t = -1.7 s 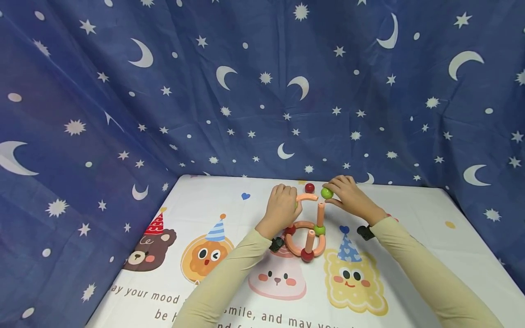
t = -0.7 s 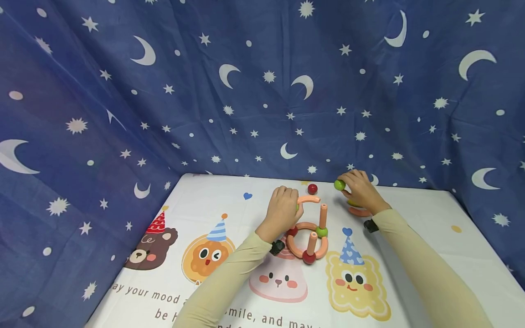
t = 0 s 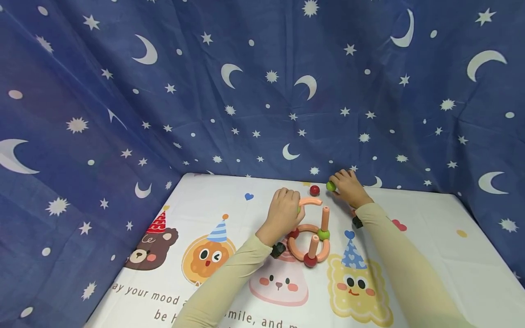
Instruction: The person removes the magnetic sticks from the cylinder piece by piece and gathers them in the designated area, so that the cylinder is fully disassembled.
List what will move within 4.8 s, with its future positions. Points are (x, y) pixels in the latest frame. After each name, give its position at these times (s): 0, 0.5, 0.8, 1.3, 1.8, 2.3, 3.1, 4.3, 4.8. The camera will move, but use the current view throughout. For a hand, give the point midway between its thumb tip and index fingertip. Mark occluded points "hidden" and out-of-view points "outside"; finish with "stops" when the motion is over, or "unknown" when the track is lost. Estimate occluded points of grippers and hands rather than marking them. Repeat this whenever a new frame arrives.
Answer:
curved pink magnetic stick: (309, 200) (309, 200) (309, 200) (309, 200) (309, 200) (310, 202) (310, 206) (309, 211) (310, 210)
right hand: (331, 188) (329, 190) (330, 191) (332, 187) (328, 187) (312, 206) (315, 204) (310, 212) (315, 211)

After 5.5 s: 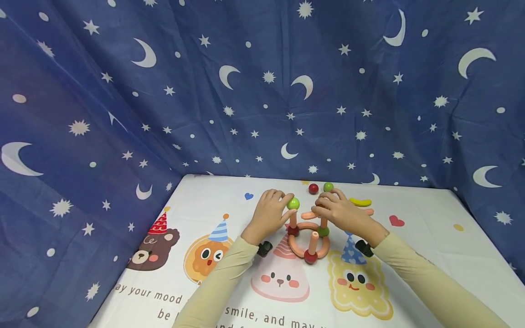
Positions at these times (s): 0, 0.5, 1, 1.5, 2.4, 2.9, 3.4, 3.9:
curved pink magnetic stick: (312, 215) (325, 209) (362, 207) (364, 214) (363, 222) stops
right hand: (319, 214) (328, 210) (365, 209) (368, 218) (369, 224) (369, 223) (367, 223) (367, 219)

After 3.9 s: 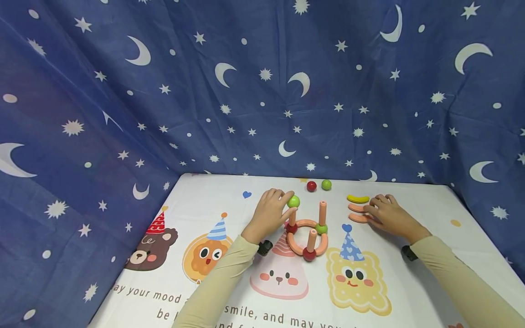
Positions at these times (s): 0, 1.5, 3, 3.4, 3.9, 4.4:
green magnetic ball: (293, 201) (291, 203) (309, 198) (333, 181) (322, 173) (300, 178)
left hand: (294, 201) (289, 205) (292, 209) stops
right hand: (365, 216) (293, 203) (308, 199) (331, 183) (321, 175) (300, 180)

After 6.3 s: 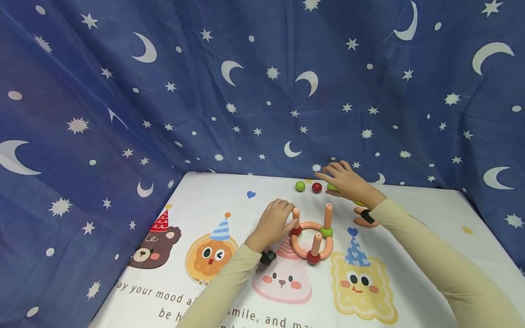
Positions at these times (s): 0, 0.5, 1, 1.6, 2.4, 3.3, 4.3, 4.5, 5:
straight pink magnetic stick: (316, 244) (316, 244) (316, 244) (316, 244) (322, 251) (307, 247) (295, 248) (295, 249) (287, 247)
left hand: (295, 215) (294, 214) (294, 232) (299, 228) (300, 212) (303, 238) (290, 246) (290, 246) (278, 244)
right hand: (320, 186) (327, 202) (319, 238) (318, 240) (327, 248) (312, 246) (314, 257) stops

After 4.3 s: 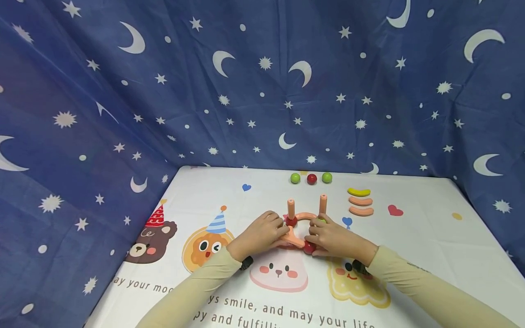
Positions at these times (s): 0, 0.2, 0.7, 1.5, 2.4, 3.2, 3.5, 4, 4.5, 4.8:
straight pink magnetic stick: (290, 240) (290, 240) (282, 238) (253, 204) (247, 197) stops
straight pink magnetic stick: (291, 210) (291, 210) (291, 210) (291, 210) (291, 210) (291, 210) (291, 210) (287, 210) (276, 215) (274, 219)
left hand: (285, 238) (285, 238) (274, 236) (247, 205) (241, 197) (254, 194) (280, 201) (283, 203) (266, 212) (263, 218)

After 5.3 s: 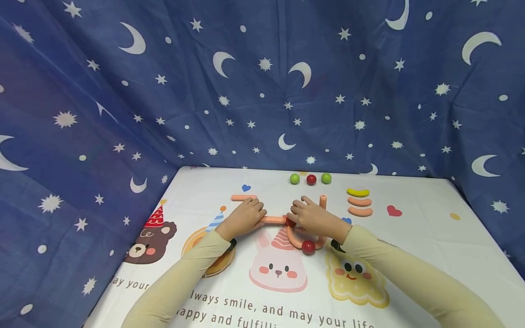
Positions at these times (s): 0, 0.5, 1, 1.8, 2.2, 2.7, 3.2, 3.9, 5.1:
straight pink magnetic stick: (273, 220) (274, 221) (274, 221) (275, 220) (270, 219) (245, 211) (241, 207) (240, 208) (236, 206)
left hand: (262, 220) (263, 221) (264, 221) (268, 218) (263, 219) (240, 211) (235, 207) (230, 208) (269, 221)

